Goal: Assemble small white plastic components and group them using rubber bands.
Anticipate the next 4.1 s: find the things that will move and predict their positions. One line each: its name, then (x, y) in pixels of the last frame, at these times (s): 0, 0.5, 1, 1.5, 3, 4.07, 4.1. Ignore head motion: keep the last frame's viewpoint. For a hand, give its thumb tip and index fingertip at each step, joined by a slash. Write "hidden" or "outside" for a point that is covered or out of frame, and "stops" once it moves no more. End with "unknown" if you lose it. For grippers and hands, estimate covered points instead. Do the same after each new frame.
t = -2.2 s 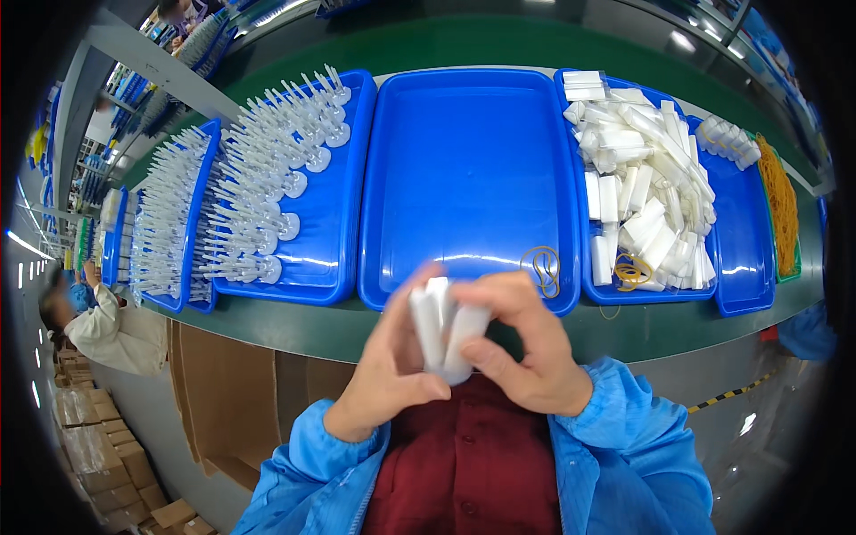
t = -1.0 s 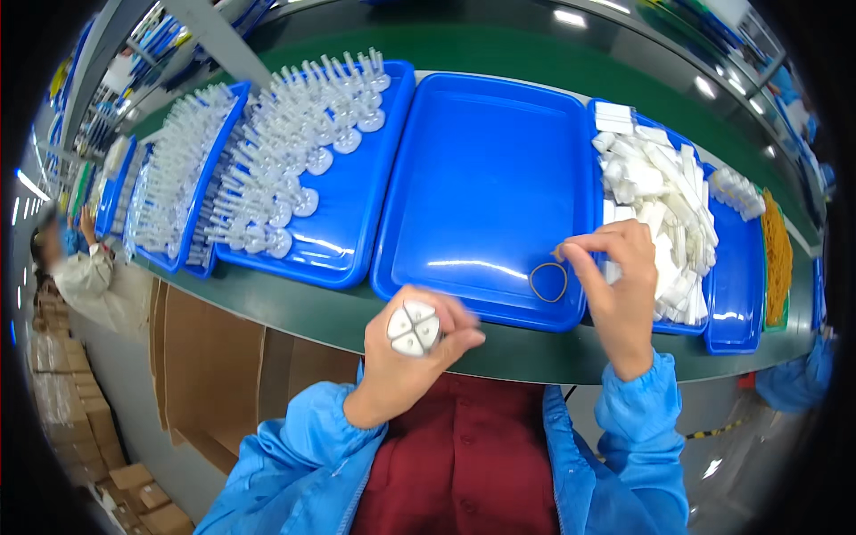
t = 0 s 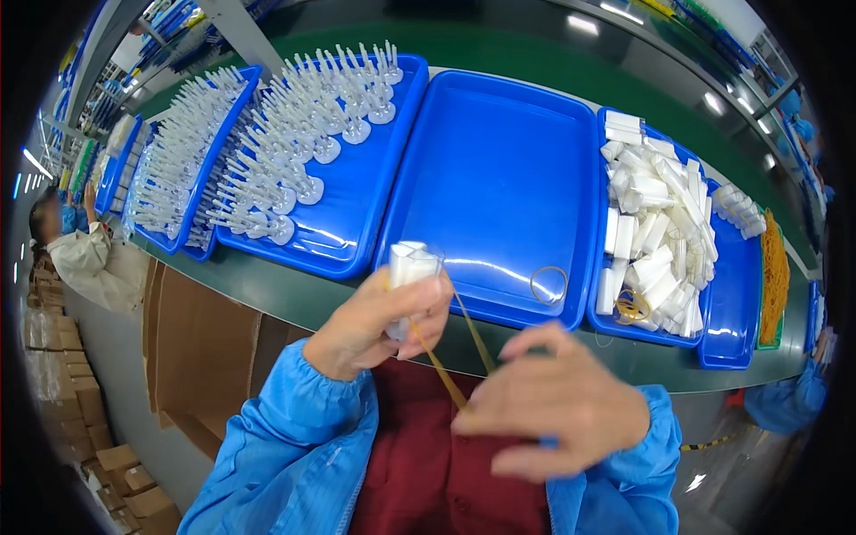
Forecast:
bundle of white plastic components: (411, 284) (473, 335) (525, 315) (488, 336) (750, 247) hidden hidden
pronged plastic base assembly: hidden hidden hidden hidden (258, 225) (530, 281) (534, 280)
yellow rubber band: (452, 350) (442, 331) (504, 307) (483, 342) hidden hidden hidden
left hand: (438, 309)/(440, 310) (503, 332)/(459, 222) (502, 362)/(469, 246) (509, 381)/(486, 271) (261, 231)/(256, 216) (503, 323)/(520, 307) (524, 323)/(539, 306)
right hand: (487, 465)/(473, 427) (499, 340)/(519, 226) (493, 329)/(512, 289) (481, 368)/(489, 325) (751, 242)/(763, 243) (613, 300)/(607, 282) (617, 299)/(613, 280)

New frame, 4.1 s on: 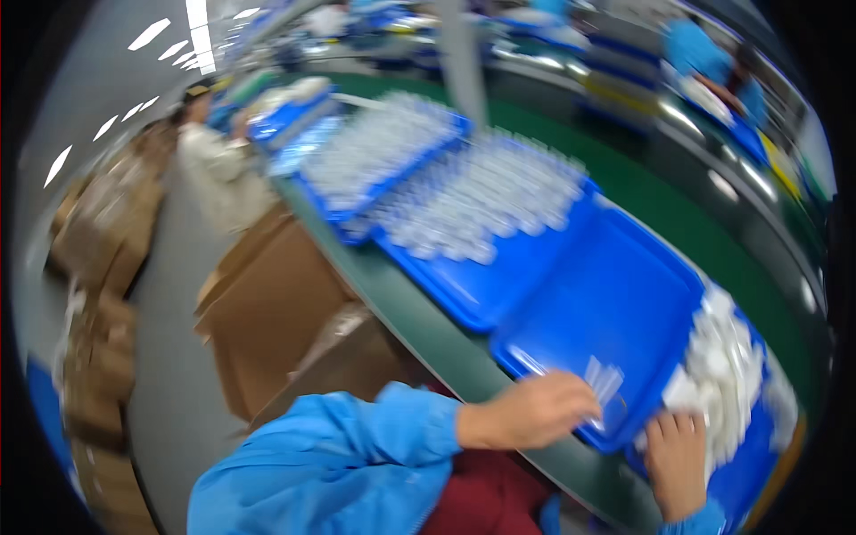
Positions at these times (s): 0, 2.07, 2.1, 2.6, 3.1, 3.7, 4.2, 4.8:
pronged plastic base assembly: (598, 393) (559, 420) (558, 421) (549, 417) (563, 417) (570, 401) (564, 432) (556, 435)
white plastic sleeve: hidden (606, 395) (609, 398) (587, 415) (587, 407) (586, 386) (585, 419) (585, 418)
white plastic sleeve: hidden hidden hidden hidden (668, 432) (586, 425) (617, 402) (587, 438)
left hand: (575, 423)/(593, 413) (540, 432)/(558, 421) (540, 433)/(558, 422) (528, 426)/(545, 424) (544, 428)/(557, 419) (548, 416)/(563, 410) (537, 448)/(563, 448) (540, 444)/(553, 432)
right hand: (649, 436)/(652, 419) (605, 398)/(627, 367) (607, 398)/(628, 368) (578, 428)/(619, 392) (664, 452)/(678, 427) (565, 426)/(598, 418) (631, 388)/(636, 363) (599, 440)/(640, 411)

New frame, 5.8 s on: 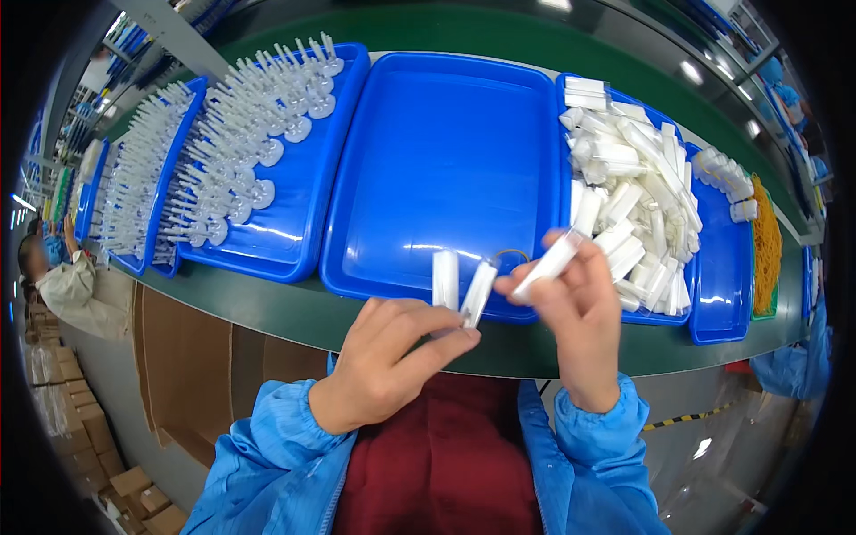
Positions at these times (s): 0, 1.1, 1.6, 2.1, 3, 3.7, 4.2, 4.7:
pronged plastic base assembly: (457, 310) (467, 306) (487, 331) (478, 328) (411, 340) (416, 289) (430, 326) (436, 408)
white plastic sleeve: (546, 267) (489, 290) hidden hidden hidden hidden hidden hidden
white plastic sleeve: hidden hidden (569, 262) (503, 315) hidden hidden hidden hidden
yellow rubber band: (510, 266) (510, 266) (510, 266) (510, 266) (510, 266) (487, 308) (466, 296) (482, 291)
left hand: (445, 347)/(468, 335) (451, 333)/(465, 325) (465, 368)/(494, 359) (448, 351)/(449, 339) (461, 372)/(455, 344) (475, 315)/(447, 297) (452, 342)/(434, 308) (481, 394)/(502, 340)
right hand: (536, 282)/(551, 233) (622, 290)/(622, 251) (589, 264)/(590, 208) (495, 322)/(506, 268) (501, 297)/(511, 248) (526, 312)/(537, 278) (465, 344)/(477, 279) (481, 231)/(528, 155)

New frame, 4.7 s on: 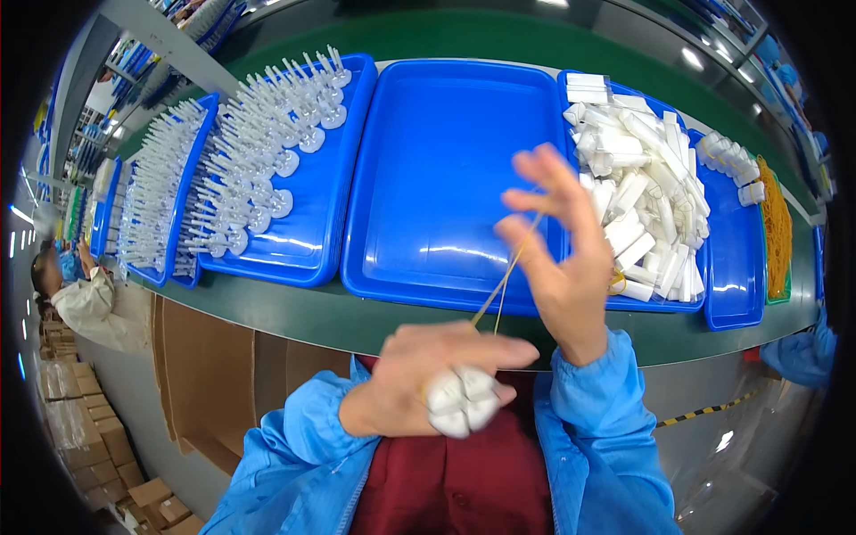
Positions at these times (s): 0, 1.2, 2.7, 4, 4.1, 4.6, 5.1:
pronged plastic base assembly: (461, 400) (502, 340) (746, 197) stops
pronged plastic base assembly: hidden hidden hidden (448, 277) (472, 288) (517, 363) (513, 365)
white plastic sleeve: hidden hidden hidden (655, 269) (664, 265) (595, 289) (593, 309)
yellow rubber band: (503, 284) (459, 338) hidden hidden hidden hidden hidden
left hand: (504, 386)/(524, 330) (498, 337)/(486, 228) (280, 252)/(276, 244) (439, 298)/(450, 275) (468, 312)/(476, 289) (504, 384)/(520, 362) (505, 385)/(519, 366)
right hand: (500, 227)/(541, 152) (464, 359)/(477, 314) (754, 196)/(758, 186) (667, 291)/(673, 270) (673, 276)/(681, 266) (627, 237)/(591, 264) (632, 252)/(594, 276)

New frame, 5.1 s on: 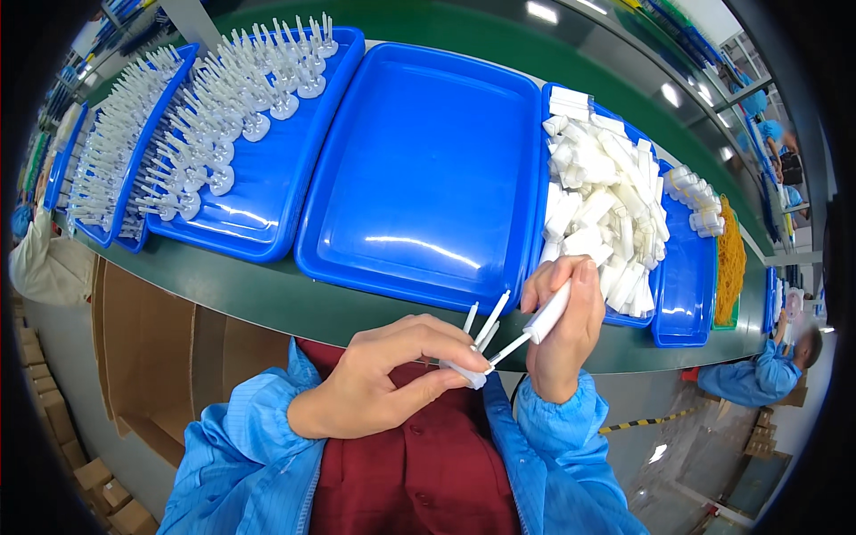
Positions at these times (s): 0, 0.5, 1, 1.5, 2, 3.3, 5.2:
pronged plastic base assembly: (469, 361) (496, 349) (469, 323) (481, 343) (473, 339) (466, 336) (474, 330)
white plastic sleeve: (550, 312) (519, 350) (490, 303) (502, 325) hidden hidden hidden
white plastic sleeve: hidden hidden (605, 273) (546, 273) (505, 325) (487, 321) hidden
left hand: (460, 381)/(477, 362) (469, 374)/(492, 364) (454, 344)/(471, 324) (469, 375)/(488, 360) (458, 359)/(465, 337) (453, 375)/(480, 363) (448, 374)/(477, 360)
right hand: (594, 262)/(554, 281) (569, 310)/(523, 312) (602, 275)/(606, 246) (573, 255)/(559, 223) (519, 317)/(525, 269) (532, 244)/(512, 236) (499, 329)/(519, 270)

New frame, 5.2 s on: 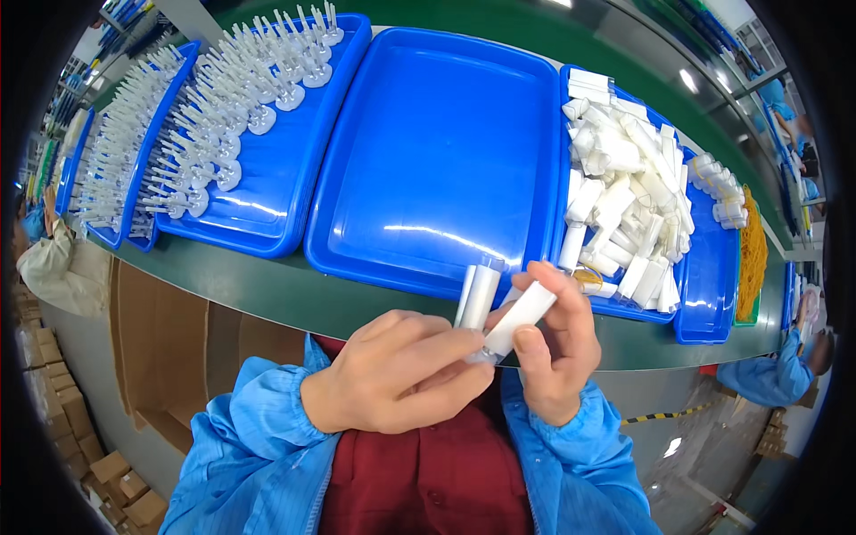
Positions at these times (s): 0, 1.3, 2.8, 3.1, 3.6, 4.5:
pronged plastic base assembly: (490, 328) (432, 318) (500, 342) (304, 220) (431, 241) (404, 261)
yellow rubber band: hidden (585, 257) (482, 288) (332, 302) (421, 201) (595, 35)
left hand: (463, 373)/(492, 360) (477, 355)/(461, 326) (488, 357)/(496, 331) (328, 231)/(339, 251) (489, 256)/(483, 262) (461, 285)/(437, 280)
right hand: (516, 326)/(538, 263) (592, 279)/(600, 267) (470, 401)/(459, 225) (546, 395)/(513, 323) (462, 332)/(487, 287) (619, 272)/(615, 258)

